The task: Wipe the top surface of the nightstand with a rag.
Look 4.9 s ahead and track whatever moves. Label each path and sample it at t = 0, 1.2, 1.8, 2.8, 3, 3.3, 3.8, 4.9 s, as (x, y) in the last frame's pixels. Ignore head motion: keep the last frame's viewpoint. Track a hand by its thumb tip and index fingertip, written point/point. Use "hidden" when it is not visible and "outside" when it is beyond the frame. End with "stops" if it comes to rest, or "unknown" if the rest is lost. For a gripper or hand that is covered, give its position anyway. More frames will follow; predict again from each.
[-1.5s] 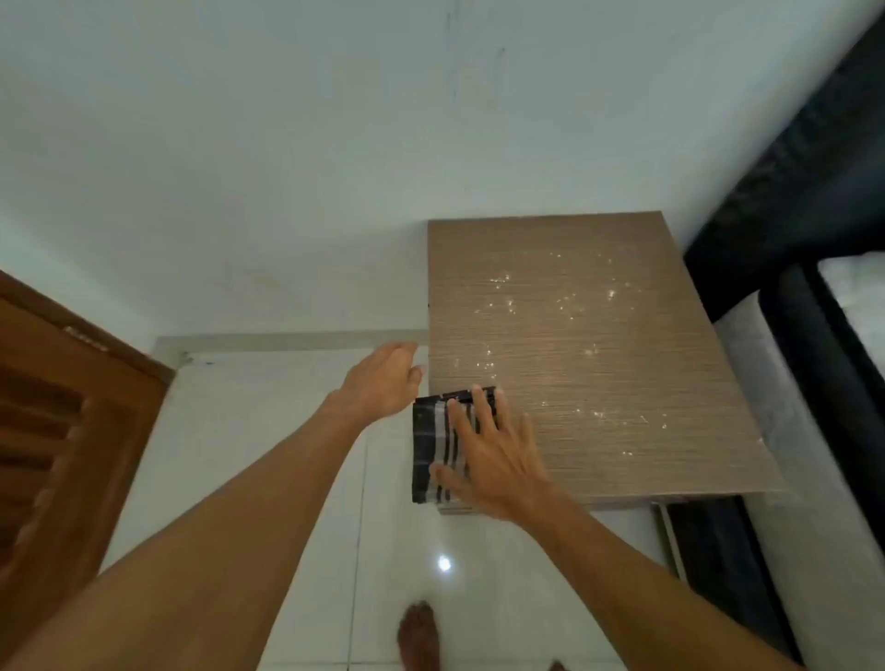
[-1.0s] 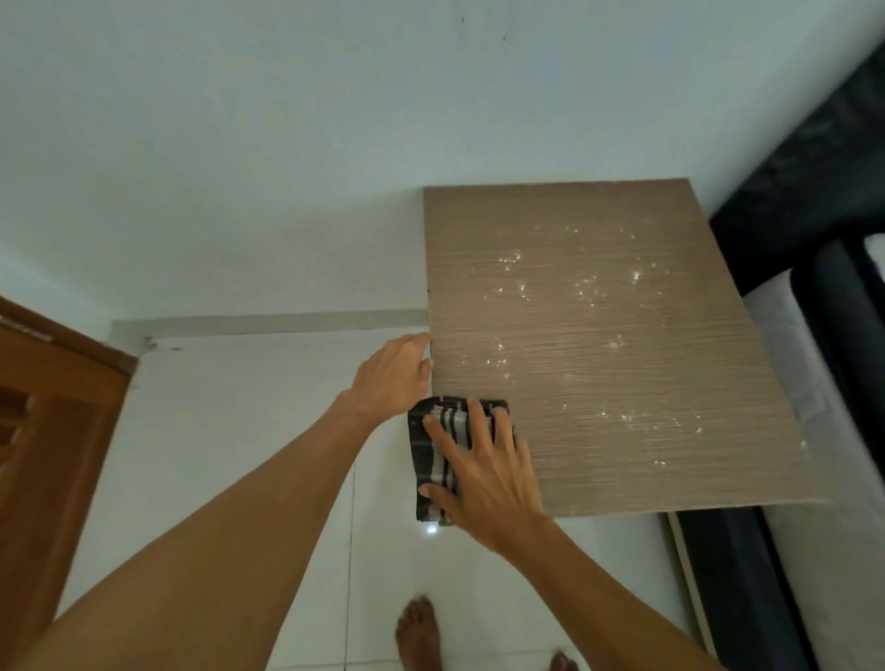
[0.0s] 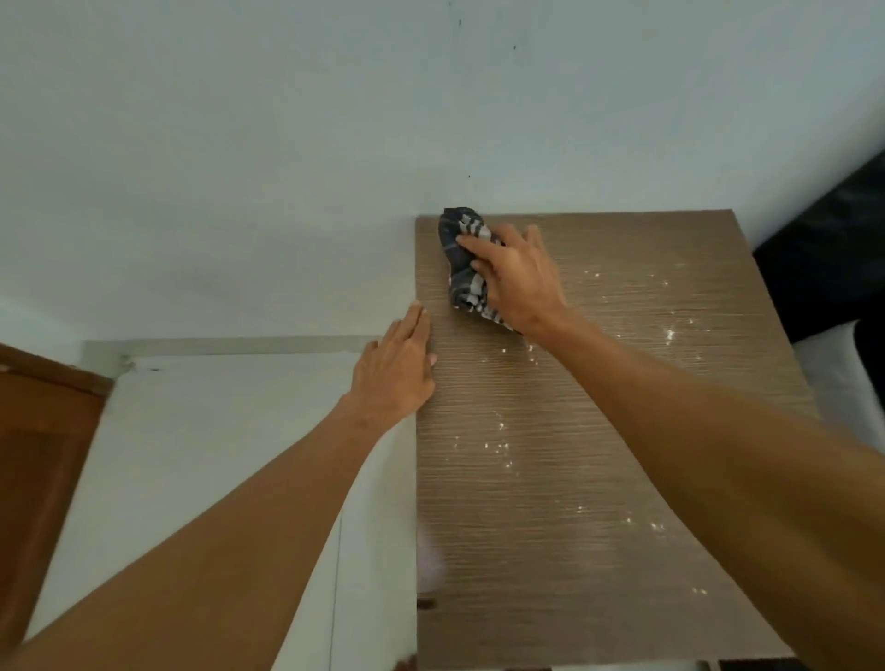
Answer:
dark plaid rag: (474, 266) (476, 439) (491, 624) (479, 251) (484, 294) (508, 384) (516, 596) (554, 239)
left hand: (430, 353)/(422, 304) (419, 393)/(420, 335) (426, 422)/(424, 368) (444, 386)/(432, 330) (445, 386)/(432, 332) (443, 412)/(436, 351) (460, 463)/(456, 397) (522, 406)/(497, 342)
right hand: (480, 253)/(466, 226) (469, 471)/(459, 422) outside/(467, 637) (443, 264)/(459, 225) (445, 317)/(459, 264) (480, 407)/(483, 354) (518, 650)/(502, 580) (551, 246)/(549, 216)

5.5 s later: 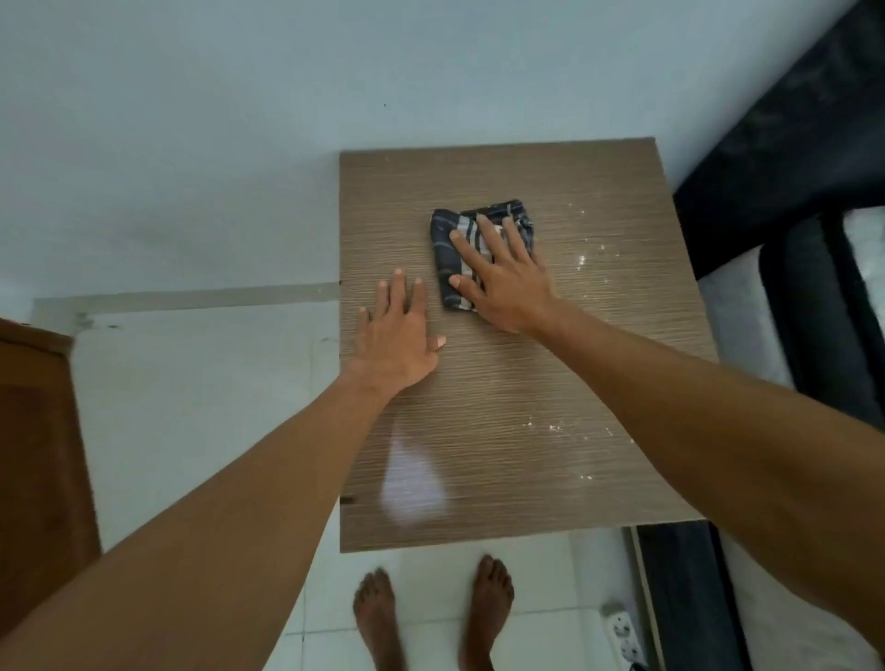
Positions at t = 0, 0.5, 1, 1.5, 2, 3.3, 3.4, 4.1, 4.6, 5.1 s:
dark plaid rag: (481, 253) (492, 442) (545, 451) (529, 175) (547, 226) (634, 419) (626, 320) (606, 202) (624, 397) (650, 477)
left hand: (440, 334)/(417, 275) (434, 337)/(417, 280) (462, 345)/(447, 284) (492, 321)/(471, 264) (490, 322)/(468, 262) (535, 351)/(514, 289) (545, 340)/(522, 279) (557, 314)/(531, 253) (564, 327)/(542, 273) (574, 357)/(559, 299)
right hand: (454, 276)/(458, 231) (486, 480)/(476, 431) (567, 489)/(543, 450) (533, 195)/(533, 158) (508, 254)/(520, 205) (661, 448)/(620, 401) (646, 356)/(623, 308) (569, 226)/(581, 181) (613, 441)/(604, 393) (667, 528)/(649, 483)

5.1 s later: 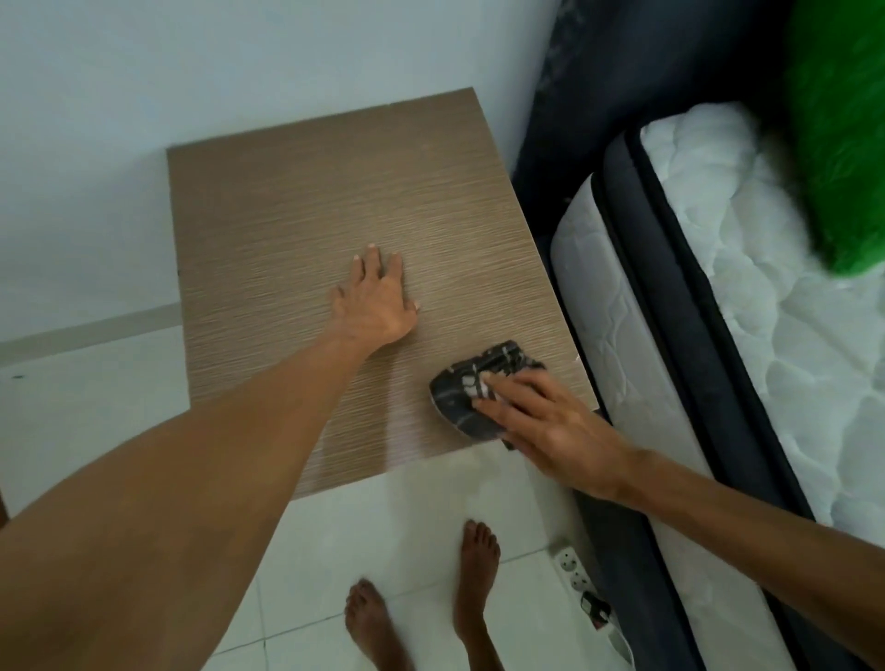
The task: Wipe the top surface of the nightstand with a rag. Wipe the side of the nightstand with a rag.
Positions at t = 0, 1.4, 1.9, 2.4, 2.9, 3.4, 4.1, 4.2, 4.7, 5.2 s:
dark plaid rag: (483, 392) (494, 251) (559, 373) (540, 402) (569, 345) (536, 405) (361, 446) (318, 469) (235, 498) (405, 452)
left hand: (415, 300)/(394, 249) (439, 268)/(415, 220) (443, 355)/(431, 300) (372, 430)/(361, 373) (323, 453)/(312, 420) (301, 480)/(293, 438) (229, 479)/(248, 460) (209, 479)/(225, 458) (174, 500)/(208, 487) (259, 509)/(257, 480)
right hand: (504, 433)/(481, 397) (475, 279)/(469, 238) (559, 415)/(552, 372) (553, 450)/(541, 400) (562, 372)/(573, 338) (519, 438)/(539, 398) (343, 468)/(362, 426) (296, 493)/(311, 447) (243, 513)/(219, 484) (407, 467)/(404, 433)

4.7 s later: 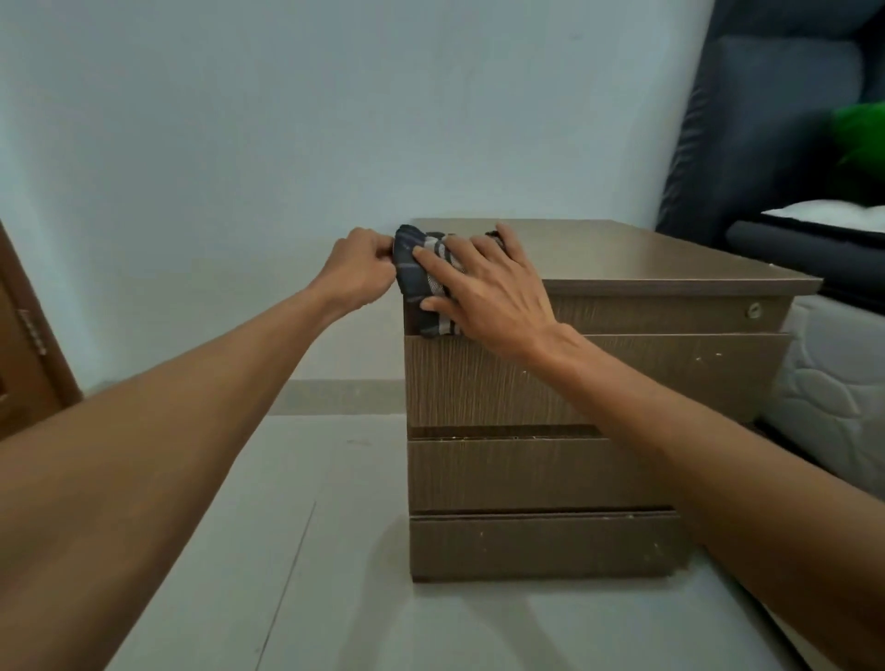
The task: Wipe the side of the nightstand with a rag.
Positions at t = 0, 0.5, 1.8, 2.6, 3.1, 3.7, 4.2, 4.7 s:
dark plaid rag: (434, 277) (606, 283) (436, 326) (607, 333) (785, 325) (668, 347) (457, 364) (502, 371)
left hand: (385, 261)/(412, 268) (468, 258)/(463, 261) (396, 262)/(398, 288) (514, 345)/(515, 321) (552, 342)/(554, 326) (548, 339)/(548, 320) (403, 329)/(417, 319) (448, 335)/(453, 319)
right hand: (429, 302)/(432, 251) (608, 298)/(608, 255) (470, 370)/(444, 320) (623, 387)/(611, 324) (793, 375)/(792, 330) (685, 397)/(685, 338) (485, 397)/(455, 358) (501, 423)/(480, 370)

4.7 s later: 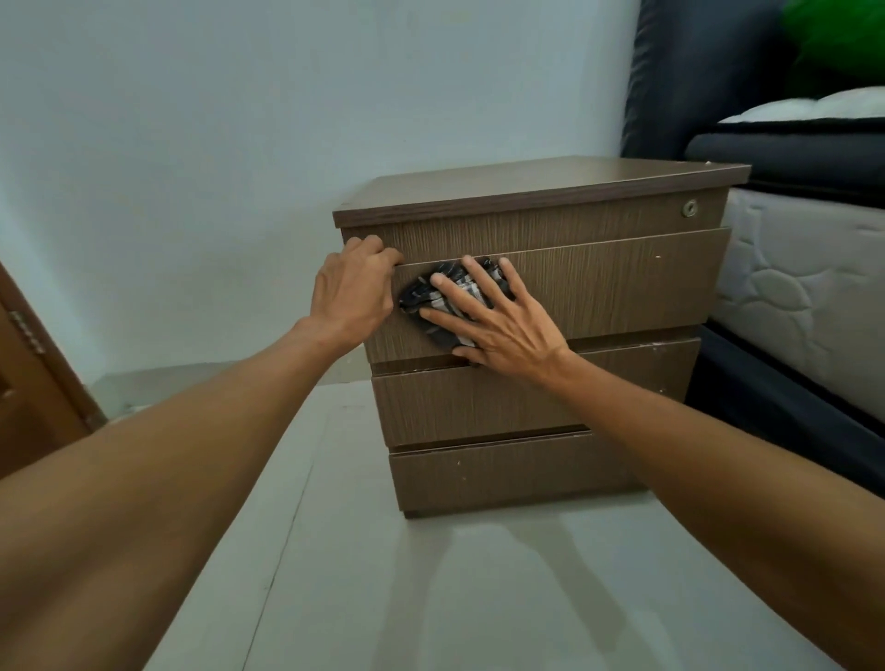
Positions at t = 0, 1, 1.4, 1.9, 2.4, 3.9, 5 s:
dark plaid rag: (451, 299) (741, 249) (485, 327) (596, 306) (722, 310) (517, 368) (660, 366)
left hand: (389, 266)/(396, 252) (532, 254)/(530, 241) (478, 266)/(478, 243) (522, 280)/(526, 240) (550, 285)/(560, 236) (386, 346)/(361, 333) (514, 383)/(507, 360)
right hand: (457, 350)/(428, 299) (719, 302)/(739, 226) (508, 369)/(467, 335) (615, 351)/(584, 303) (712, 362)/(732, 284) (540, 409)/(516, 353) (677, 420)/(667, 352)

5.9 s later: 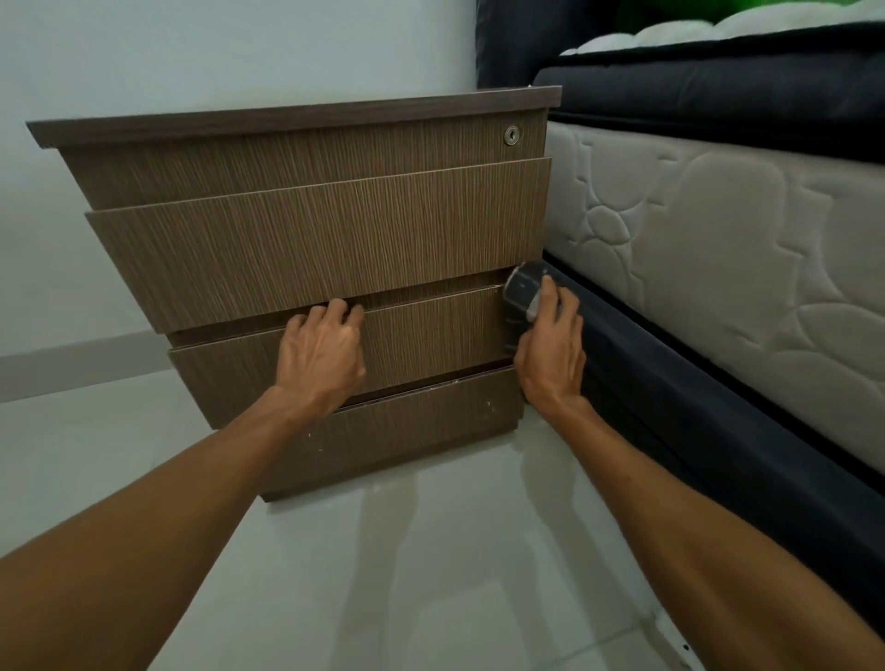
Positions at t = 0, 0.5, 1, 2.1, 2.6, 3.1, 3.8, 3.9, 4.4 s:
dark plaid rag: (527, 300) (464, 324) (518, 325) (514, 347) (429, 325) (295, 371) (280, 441) (294, 442) (452, 398)
left hand: (354, 344)/(354, 308) (349, 338)/(350, 316) (349, 348)/(357, 301) (299, 386)/(314, 316) (206, 402)/(229, 334) (175, 390)/(191, 338) (188, 427)/(180, 385) (205, 449)/(195, 412) (240, 477)/(229, 448)
right hand: (525, 334)/(550, 278) (468, 348)/(471, 306) (525, 323)/(540, 300) (531, 341)/(541, 318) (400, 332)/(460, 313) (266, 406)/(268, 349) (277, 467)/(228, 448) (294, 469)/(246, 442) (487, 433)/(449, 380)

